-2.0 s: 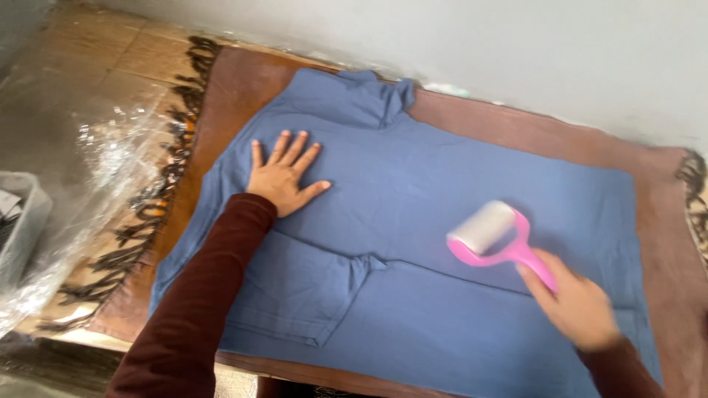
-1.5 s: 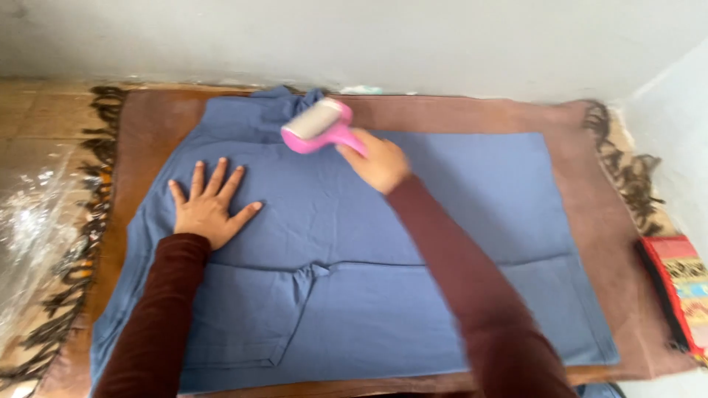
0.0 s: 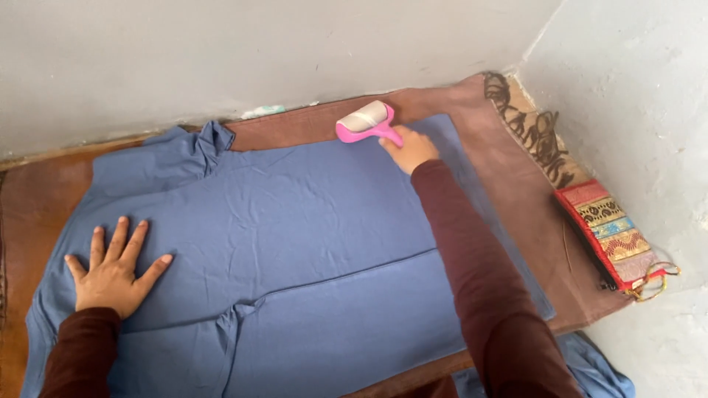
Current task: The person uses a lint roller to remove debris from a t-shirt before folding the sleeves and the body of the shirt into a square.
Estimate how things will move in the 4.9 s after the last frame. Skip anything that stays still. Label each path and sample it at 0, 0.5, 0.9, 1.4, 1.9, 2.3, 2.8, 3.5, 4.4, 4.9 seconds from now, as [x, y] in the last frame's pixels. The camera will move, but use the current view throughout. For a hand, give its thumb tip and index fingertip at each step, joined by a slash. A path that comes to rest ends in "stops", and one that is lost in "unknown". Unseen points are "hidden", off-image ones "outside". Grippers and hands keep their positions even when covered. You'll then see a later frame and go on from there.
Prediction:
pink lint roller: [370, 127] [460, 158] [437, 131] [444, 139] [110, 276] [185, 226] [153, 161] [519, 187] stops
blue t-shirt: [299, 254] [299, 254] [305, 254] [296, 273] [300, 278] [291, 288] [299, 278] [305, 272] [307, 281] [297, 262]
left hand: [166, 258]/[143, 221] [156, 251]/[132, 223] [94, 211]/[74, 214] [57, 285]/[45, 263] [93, 337]/[93, 322] [88, 338]/[88, 320] [90, 343]/[89, 322] [131, 253]/[101, 256] [110, 212]/[106, 222] outside
right hand: [389, 140]/[392, 138] [474, 174]/[482, 167] [450, 148]/[465, 146] [462, 159]/[473, 155] [166, 272]/[168, 252] [222, 235]/[235, 214] [184, 163]/[203, 150] [459, 166]/[465, 150] [426, 130]/[419, 125] [498, 151]/[494, 146]

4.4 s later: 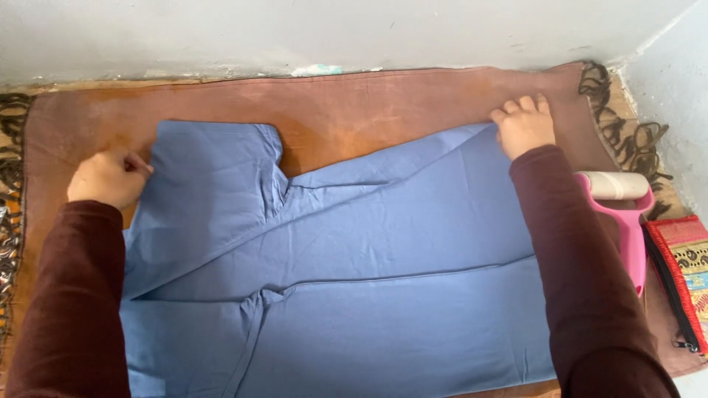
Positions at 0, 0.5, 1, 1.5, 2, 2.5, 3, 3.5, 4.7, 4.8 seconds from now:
blue t-shirt: [337, 271] [337, 256] [314, 310] [318, 296] [320, 312] [322, 313] [322, 313] [319, 311] [335, 311] [335, 311]
left hand: [143, 165]/[138, 175] outside/[5, 132] [8, 310]/[2, 306] [86, 211]/[66, 204] outside [130, 238]/[126, 211] [202, 225]/[204, 208] [259, 211]/[256, 207] [118, 241]/[115, 217] [137, 250]/[126, 213]
right hand: [504, 126]/[496, 118] [611, 173]/[608, 166] [585, 326]/[586, 303] [553, 220]/[543, 200] [587, 213]/[585, 205] [495, 245]/[499, 211] [482, 222]/[479, 202] [468, 207]/[464, 201] [501, 249]/[508, 214] [495, 258]/[503, 220]

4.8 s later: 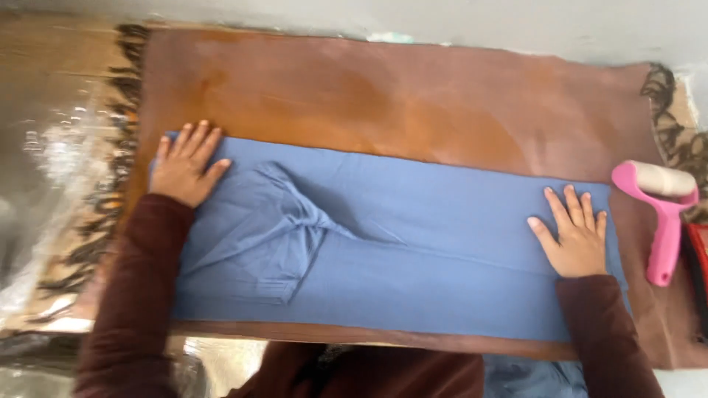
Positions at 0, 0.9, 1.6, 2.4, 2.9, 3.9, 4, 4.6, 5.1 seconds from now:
blue t-shirt: [382, 241] [386, 254] [393, 245] [385, 256] [393, 259] [393, 259] [393, 259] [393, 259] [385, 256]
left hand: [228, 167]/[222, 137] [201, 214]/[185, 205] [203, 182]/[181, 177] [192, 245]/[178, 224] [261, 214]/[244, 174] [478, 215]/[473, 185] [485, 211]/[480, 178] [432, 205]/[416, 166] [546, 337]/[544, 287]
right hand: [532, 225]/[545, 194] [283, 203]/[290, 189] [318, 202]/[331, 167] [318, 232]/[315, 218] [407, 218]/[411, 189] [564, 244]/[570, 221] [550, 219]/[550, 199] [602, 246]/[633, 233] [605, 256]/[625, 248]

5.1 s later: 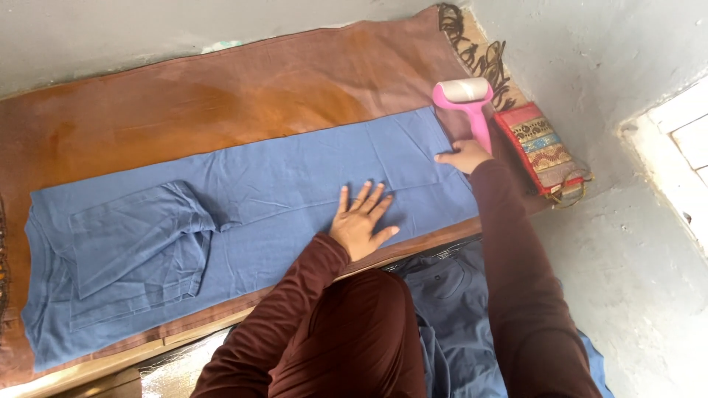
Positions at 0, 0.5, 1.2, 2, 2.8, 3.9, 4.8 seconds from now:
pink lint roller: [469, 107] [469, 107] [469, 107] [469, 107] [391, 178] [435, 275] [469, 172]
blue t-shirt: [260, 219] [231, 231] [219, 233] [219, 233] [219, 233] [219, 233] [211, 228]
left hand: [397, 229]/[390, 195] [301, 147]/[331, 146] [326, 185]/[320, 137] [378, 155]/[374, 127] [348, 252]/[340, 229] [375, 222]/[363, 186] [382, 149]/[389, 152]
right hand: [436, 157]/[454, 146] [345, 164]/[356, 128] [347, 228]/[349, 191] [381, 265]/[369, 244] [405, 196]/[407, 174] [452, 298]/[462, 279] [382, 222]/[396, 207]

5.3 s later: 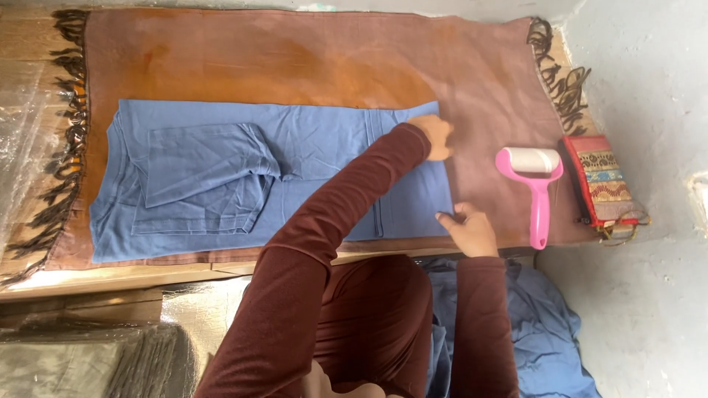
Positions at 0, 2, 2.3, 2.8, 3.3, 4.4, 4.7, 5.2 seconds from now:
blue t-shirt: [277, 179] [191, 168] [191, 171] [147, 186] [193, 176] [210, 177] stops
left hand: [450, 153]/[444, 139] [155, 83]/[137, 85] [117, 124]/[117, 90] [169, 90]/[176, 79] [130, 152]/[123, 115] [192, 150]/[177, 123] [159, 138]/[137, 117] [109, 250]/[92, 225]
right hand: [438, 216]/[453, 211] [122, 188]/[115, 174] [103, 213]/[79, 197] [147, 181]/[143, 164] [91, 238]/[64, 234] [260, 148]/[268, 118] [286, 142]/[304, 114] [265, 168]/[297, 153]

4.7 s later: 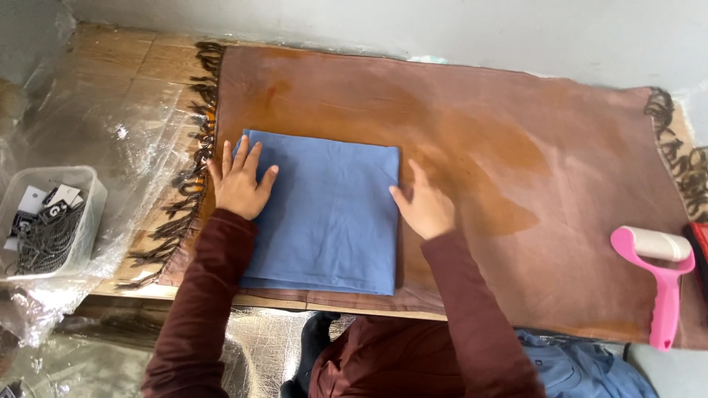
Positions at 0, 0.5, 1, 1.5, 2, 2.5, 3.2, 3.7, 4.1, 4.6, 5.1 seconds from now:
pink lint roller: [660, 272] [660, 272] [660, 272] [660, 272] [658, 260] [532, 250] [415, 190] [479, 212] [480, 260] [530, 250] [558, 185]
blue t-shirt: [315, 213] [310, 212] [392, 207] [411, 222] stops
left hand: [277, 171]/[260, 148] [216, 272]/[207, 246] [214, 271]/[198, 245] [393, 255]/[386, 214] [351, 270]/[339, 253] [332, 275]/[326, 277] [357, 206]/[336, 169] [392, 182]/[382, 158] [418, 234]/[414, 203] [433, 264]/[423, 216] [440, 252]/[430, 209]
right hand: [392, 189]/[411, 163] [375, 215]/[400, 201] [446, 200]/[460, 162] [442, 265]/[455, 222] [645, 264]/[699, 268] [553, 283]/[556, 258] [430, 213]/[439, 194] [499, 233]/[503, 216] [508, 291]/[517, 270] [556, 283]/[565, 263] [569, 200]/[581, 199]

